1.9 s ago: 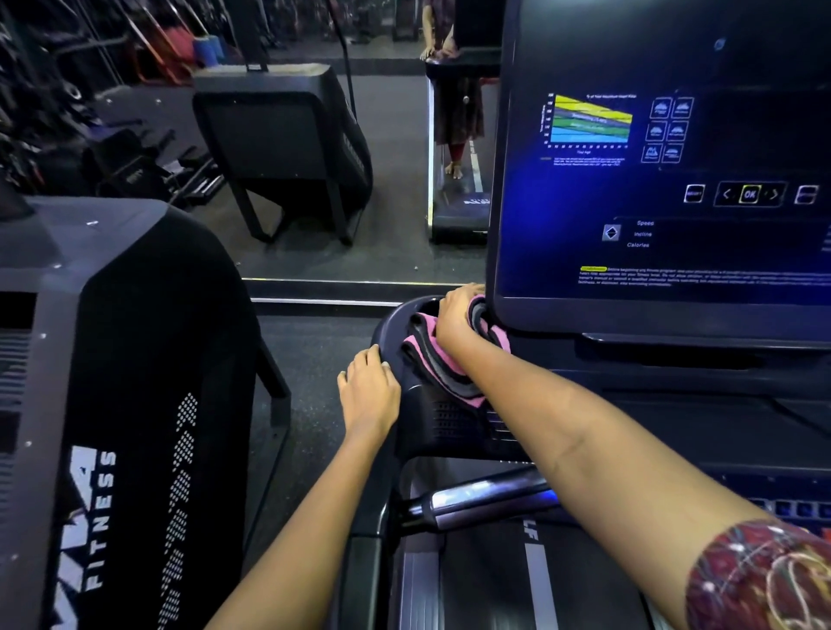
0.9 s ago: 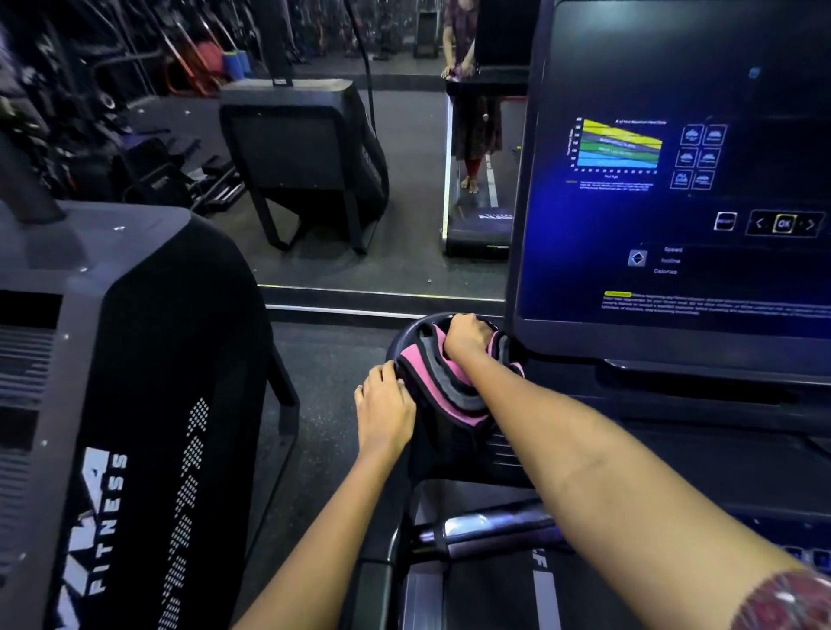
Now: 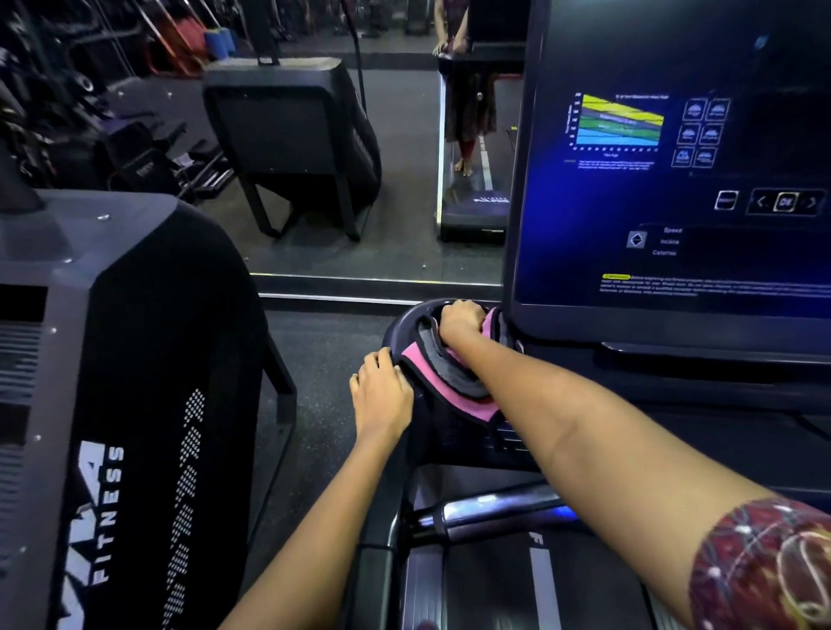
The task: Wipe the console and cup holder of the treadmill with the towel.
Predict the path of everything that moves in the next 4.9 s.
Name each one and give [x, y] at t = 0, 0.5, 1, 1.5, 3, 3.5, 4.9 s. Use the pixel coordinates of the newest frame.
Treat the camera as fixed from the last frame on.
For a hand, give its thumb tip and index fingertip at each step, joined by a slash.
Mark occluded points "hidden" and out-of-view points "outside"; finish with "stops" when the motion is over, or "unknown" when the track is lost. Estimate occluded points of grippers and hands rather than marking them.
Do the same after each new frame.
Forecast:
pink and gray towel: [454, 364] [465, 399] [478, 456] [477, 469] [493, 475] [651, 585] [552, 484]
left hand: [391, 368]/[389, 355] [384, 363]/[388, 359] [388, 372]/[394, 368] [385, 384]/[394, 372] [392, 378]/[393, 372] [412, 393]/[408, 383] [460, 447]/[481, 430]
right hand: [442, 323]/[451, 314] [435, 357]/[439, 350] [461, 441]/[439, 424] [439, 450]/[425, 442] [496, 448]/[480, 424] [662, 506]/[662, 473] [607, 473]/[636, 422]

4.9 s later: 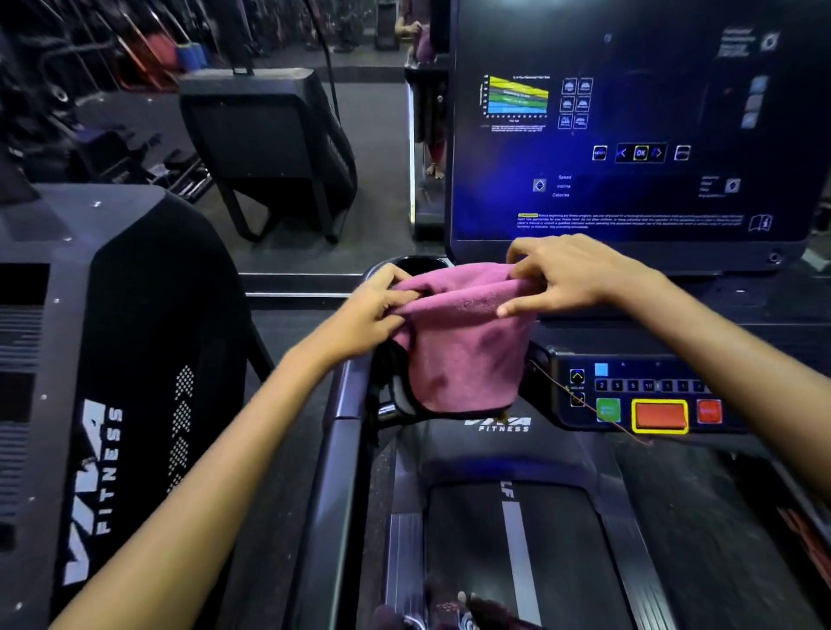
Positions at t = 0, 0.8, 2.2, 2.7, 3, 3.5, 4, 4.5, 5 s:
pink and gray towel: [467, 338] [542, 456] [482, 397] [461, 404] [457, 415] [488, 406] [498, 405] [491, 419] [500, 438]
left hand: [403, 317]/[420, 311] [437, 446]/[442, 439] [364, 366]/[364, 348] [359, 362]/[362, 343] stops
right hand: [496, 314]/[525, 294] [537, 352]/[536, 342] [438, 439]/[422, 389] [431, 441]/[398, 400] [415, 432]/[397, 403] [433, 422]/[420, 387] [454, 407]/[450, 377] [472, 412]/[463, 384] [497, 430]/[512, 382]

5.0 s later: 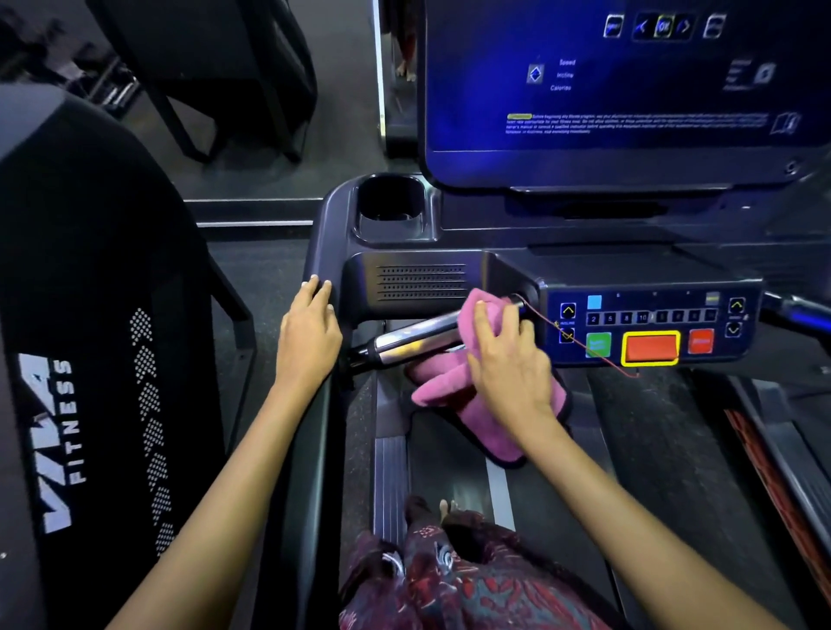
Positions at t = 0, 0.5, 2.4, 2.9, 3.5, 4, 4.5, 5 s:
pink and gray towel: [484, 377] [412, 393] [442, 411] [469, 400] [505, 387] [465, 359] [510, 237] [461, 240]
left hand: [324, 306]/[323, 280] [323, 305]/[324, 280] [324, 307]/[325, 282] [322, 305]/[323, 280] [323, 305]/[322, 279] [326, 303]/[326, 281] [340, 278]/[324, 256] [352, 281]/[327, 246]
right hand: [481, 368]/[498, 318] [402, 372]/[399, 337] [444, 379]/[437, 373] unknown

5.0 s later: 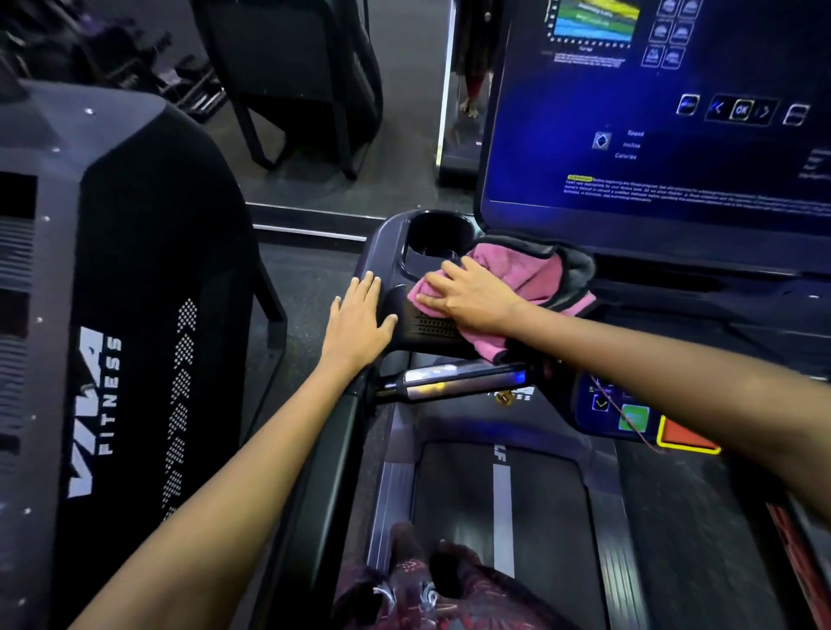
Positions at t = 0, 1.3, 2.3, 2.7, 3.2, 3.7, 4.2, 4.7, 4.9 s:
pink and gray towel: [504, 288] [535, 296] [482, 301] [514, 294] [483, 299] [483, 296] [515, 303] [681, 330] [711, 345]
left hand: [391, 313]/[372, 275] [389, 308]/[372, 273] [388, 308]/[373, 275] [388, 299]/[373, 276] [382, 290]/[376, 276] [382, 300]/[374, 276] [383, 299]/[373, 285] [487, 283]/[471, 255] [469, 305]/[450, 266]
right hand: [447, 303]/[445, 306] [472, 327]/[472, 326] [450, 348]/[454, 344] [460, 352]/[463, 352] [413, 338]/[418, 337] [421, 321]/[414, 311] [462, 292]/[455, 288] [639, 284]/[611, 269] [613, 287]/[606, 272]

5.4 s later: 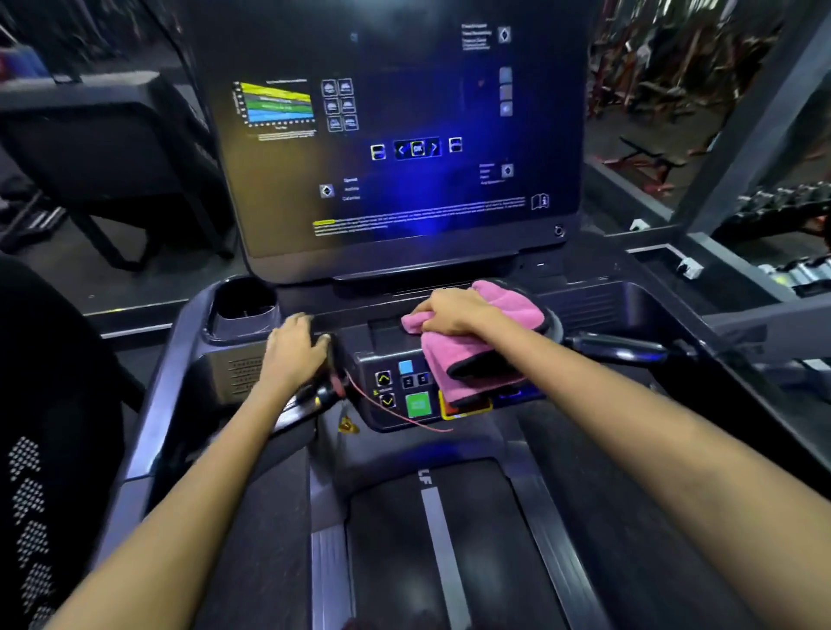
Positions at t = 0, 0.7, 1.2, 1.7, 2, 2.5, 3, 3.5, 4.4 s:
pink and gray towel: [480, 340] [642, 326] [635, 281] [614, 262] [634, 271] [641, 280] [602, 264] [599, 251] [611, 248]
left hand: [321, 335]/[305, 317] [579, 298]/[566, 267] [598, 310]/[579, 267] [602, 306]/[582, 268] [623, 309]/[572, 301] [611, 321]/[567, 314] [611, 320]/[567, 309] stops
right hand: [427, 325]/[414, 325] [606, 289]/[593, 275] [587, 265]/[570, 248] [568, 244]/[560, 240] [587, 264]/[566, 258] [600, 279]/[573, 274] [554, 247]/[547, 238] [553, 242]/[541, 235] [567, 239]/[553, 230]

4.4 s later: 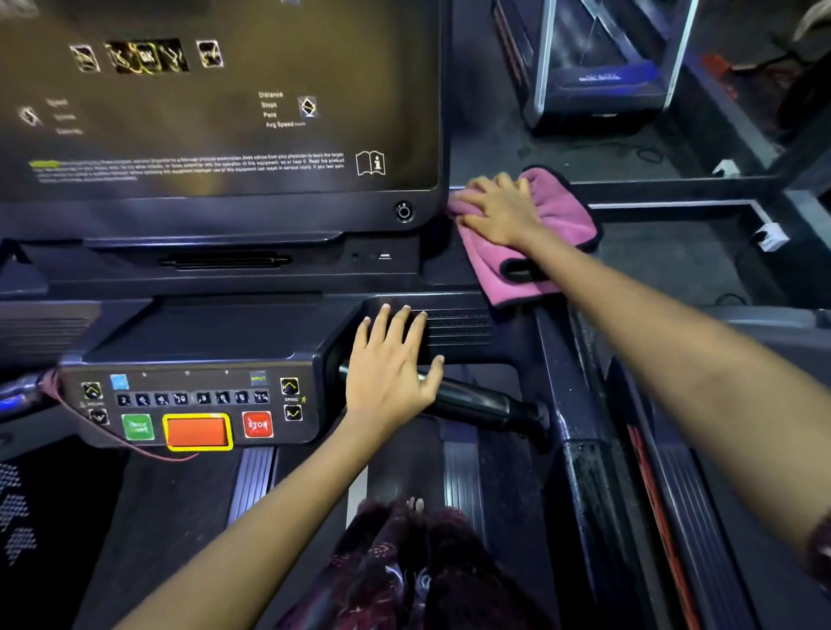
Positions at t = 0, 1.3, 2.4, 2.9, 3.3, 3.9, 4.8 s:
pink and gray towel: [526, 236] [568, 321] [511, 223] [531, 231] [557, 291] [518, 323] [548, 332]
left hand: [434, 356]/[412, 321] [443, 357]/[410, 322] [437, 354]/[414, 326] [441, 355]/[406, 318] [441, 354]/[409, 309] [442, 357]/[407, 296] [423, 387]/[386, 370]
right hand: [460, 214]/[456, 196] [509, 272]/[510, 248] [443, 202]/[436, 195] [479, 204]/[469, 189] [510, 250]/[503, 226] [457, 317]/[425, 293] [502, 338]/[478, 329]

